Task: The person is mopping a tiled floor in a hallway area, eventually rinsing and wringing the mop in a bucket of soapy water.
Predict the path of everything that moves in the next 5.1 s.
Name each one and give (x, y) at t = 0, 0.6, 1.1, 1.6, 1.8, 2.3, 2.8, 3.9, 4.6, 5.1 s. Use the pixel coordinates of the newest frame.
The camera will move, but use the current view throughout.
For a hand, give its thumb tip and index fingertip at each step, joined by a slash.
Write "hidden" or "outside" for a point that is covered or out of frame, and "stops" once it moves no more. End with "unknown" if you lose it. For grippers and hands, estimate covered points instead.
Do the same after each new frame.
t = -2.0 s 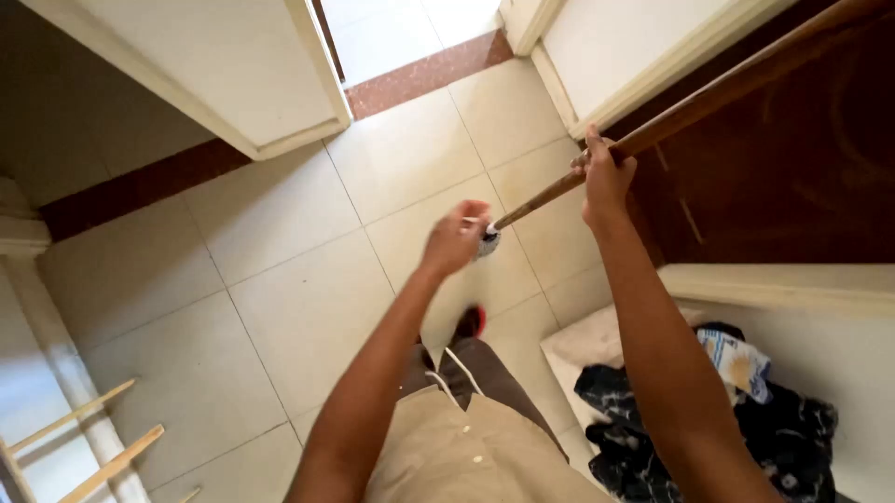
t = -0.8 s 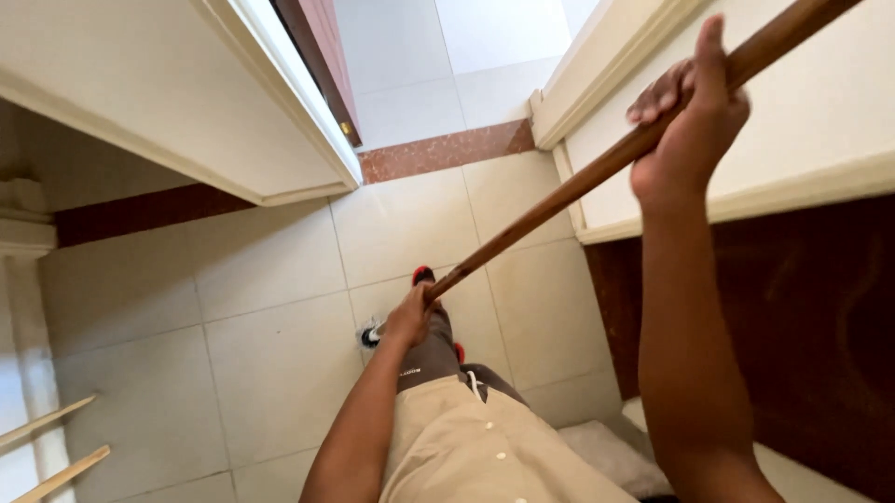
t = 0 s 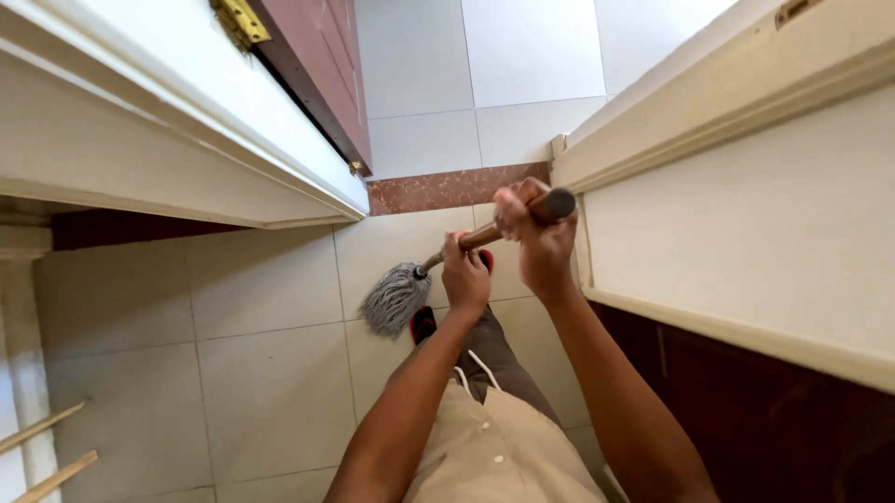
string mop with wooden handle: (445, 256) (470, 149) (440, 58) (473, 12) (497, 31) (561, 59) (536, 130) (492, 161) (574, 76) (633, 33)
left hand: (475, 245)/(467, 230) (468, 167)/(460, 153) (457, 225)/(438, 196) (459, 243)/(444, 227) (482, 214)/(467, 198) (530, 198)/(524, 155) (586, 202)/(561, 196) (539, 214)/(513, 188) (565, 149)/(564, 109) (505, 195)/(502, 154)
right hand: (509, 195)/(521, 221) (500, 204)/(524, 202) (467, 143)/(483, 146) (496, 85)/(503, 96) (518, 113)/(519, 126) (580, 146)/(575, 145) (621, 223)/(610, 225) (599, 231)/(582, 265) (577, 172)/(580, 175) (607, 92)/(602, 107)

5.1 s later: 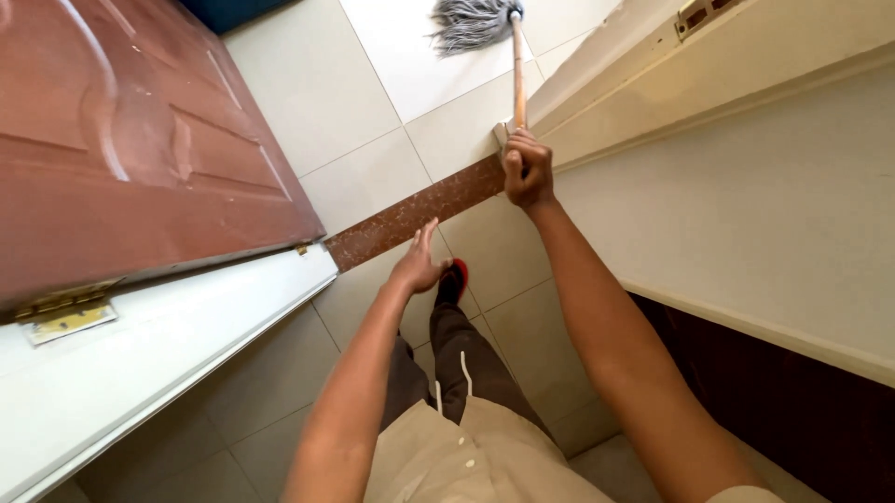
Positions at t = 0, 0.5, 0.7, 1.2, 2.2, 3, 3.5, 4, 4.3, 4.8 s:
string mop with wooden handle: (519, 77) (494, 169) (457, 224) (403, 282) (411, 345) (402, 320) (390, 201) (463, 104) (507, 48) outside
left hand: (451, 260)/(434, 216) (449, 302)/(443, 261) (451, 308)/(452, 248) (473, 318)/(450, 308) (486, 333)/(468, 331) (515, 329)/(495, 334) (456, 230)/(445, 227) (474, 182)/(475, 177) (514, 128)/(513, 126) (552, 39)/(541, 45)
right hand: (512, 150)/(514, 163) (550, 260)/(524, 278) (516, 322)/(487, 341) (515, 423)/(486, 442) (465, 414)/(461, 466) (614, 450)/(574, 477) (436, 336)/(415, 352) (421, 177)/(405, 205) (456, 79)/(447, 108) (560, 21)/(532, 52)

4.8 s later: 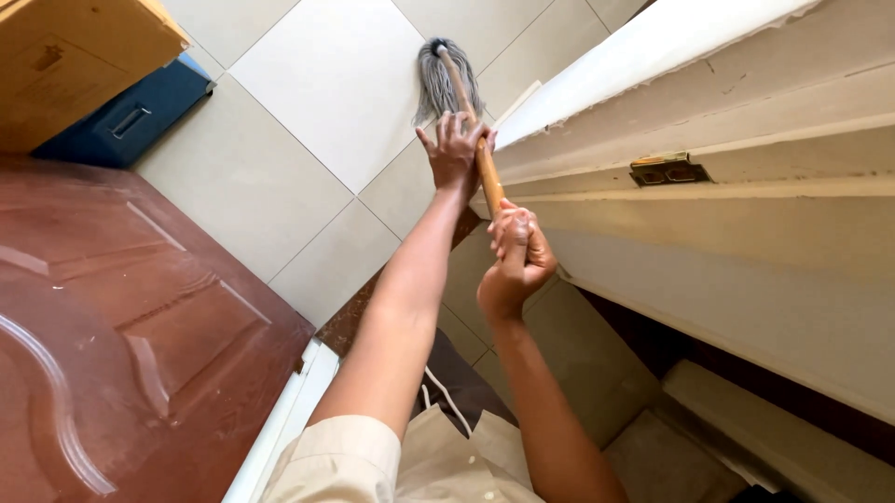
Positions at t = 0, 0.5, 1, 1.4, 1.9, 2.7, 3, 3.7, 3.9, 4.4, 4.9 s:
string mop with wooden handle: (473, 129) (409, 138) (380, 160) (359, 168) (347, 235) (436, 153) (483, 145) (451, 155) (434, 157) (368, 209) (397, 339)
left hand: (495, 136)/(484, 138) (454, 162)/(445, 173) (431, 196)/(415, 201) (409, 188)/(399, 190) (403, 221)/(395, 243) (466, 187)/(448, 195) (485, 166)/(499, 173) (490, 192)/(475, 190) (460, 179)/(449, 190) (414, 229)/(411, 252) (430, 297)/(416, 307)
right hand: (521, 218)/(500, 249) (572, 237)/(518, 283) (494, 263)/(479, 300) (483, 230)/(483, 277) (457, 284)/(487, 320) (409, 292)/(443, 318) (456, 252)/(470, 281) (398, 221)/(404, 240) (410, 188)/(400, 199) (337, 284)/(340, 299) (539, 414)/(497, 422)

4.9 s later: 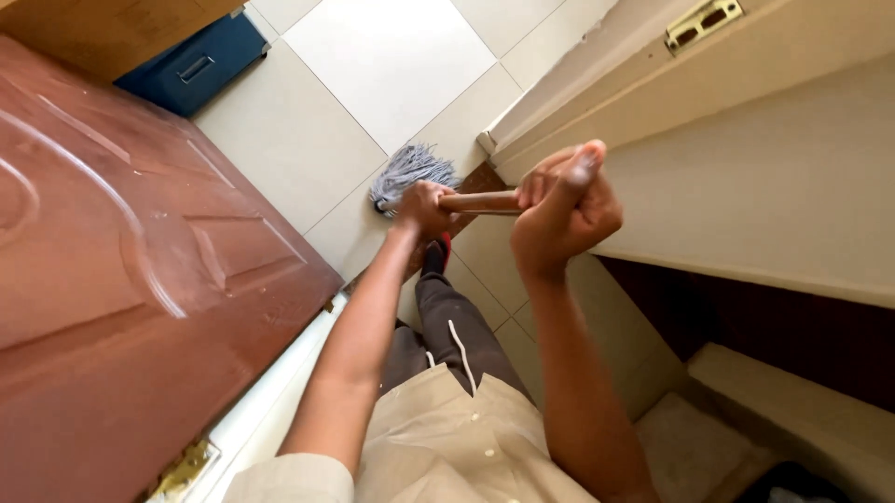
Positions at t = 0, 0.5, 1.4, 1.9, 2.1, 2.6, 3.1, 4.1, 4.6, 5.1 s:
string mop with wooden handle: (445, 201) (340, 249) (549, 340) (625, 409) (598, 438) outside outside (458, 401) (480, 359) (542, 427)
left hand: (468, 204)/(454, 214) (383, 261)/(369, 255) (538, 318)/(524, 325) (652, 387)/(630, 378) (632, 413)/(622, 404) (493, 468)/(484, 467) outside (479, 369)/(436, 353) (502, 351)/(466, 326) (548, 391)/(531, 387)
right hand: (593, 159)/(550, 199) (454, 307)/(443, 343) (565, 487)/(582, 502) outside outside outside outside outside (538, 501)/(539, 493) outside

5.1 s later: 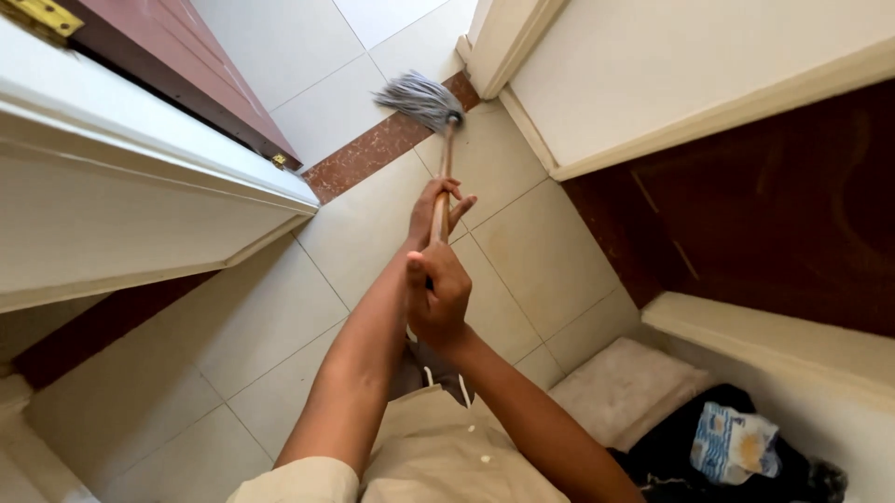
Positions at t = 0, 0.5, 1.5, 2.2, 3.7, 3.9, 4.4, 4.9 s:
string mop with wooden handle: (445, 170) (516, 262) (505, 311) (381, 396) (494, 277) (517, 253) (581, 290) (631, 376)
left hand: (472, 200)/(454, 193) (510, 295)/(524, 271) (547, 339)/(547, 330) (415, 363)/(407, 359) (492, 292)/(475, 258) (507, 282)/(498, 244) (555, 322)/(541, 302) (595, 409)/(581, 386)
right hand: (414, 255)/(417, 270) (459, 330)/(461, 341) (718, 463)/(659, 464) (496, 408)/(493, 432) (488, 422)/(504, 445) (499, 381)/(511, 407) (529, 410)/(535, 423) (591, 488)/outside

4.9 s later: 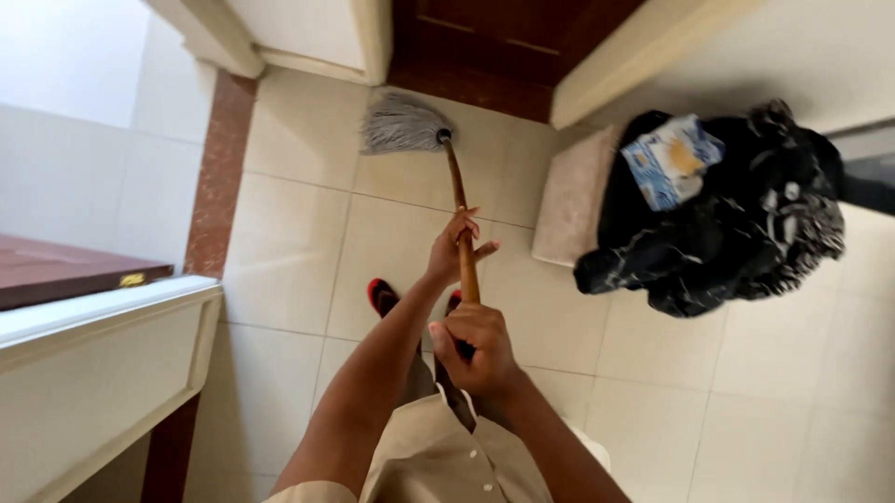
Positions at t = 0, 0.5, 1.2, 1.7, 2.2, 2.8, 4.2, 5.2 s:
string mop with wooden handle: (460, 198) (567, 253) (492, 294) (342, 301) (347, 356) (535, 334) (431, 459) outside
left hand: (497, 247)/(473, 239) (574, 304)/(555, 282) (526, 321)/(529, 312) (393, 297)/(381, 299) (387, 327)/(381, 334) (531, 336)/(527, 316) (474, 442)/(469, 439) outside
right hand: (433, 328)/(455, 347) (571, 341)/(555, 367) (686, 401)/(663, 428) (442, 353)/(440, 376) (404, 443)/(393, 425) (513, 479)/(524, 497) outside outside

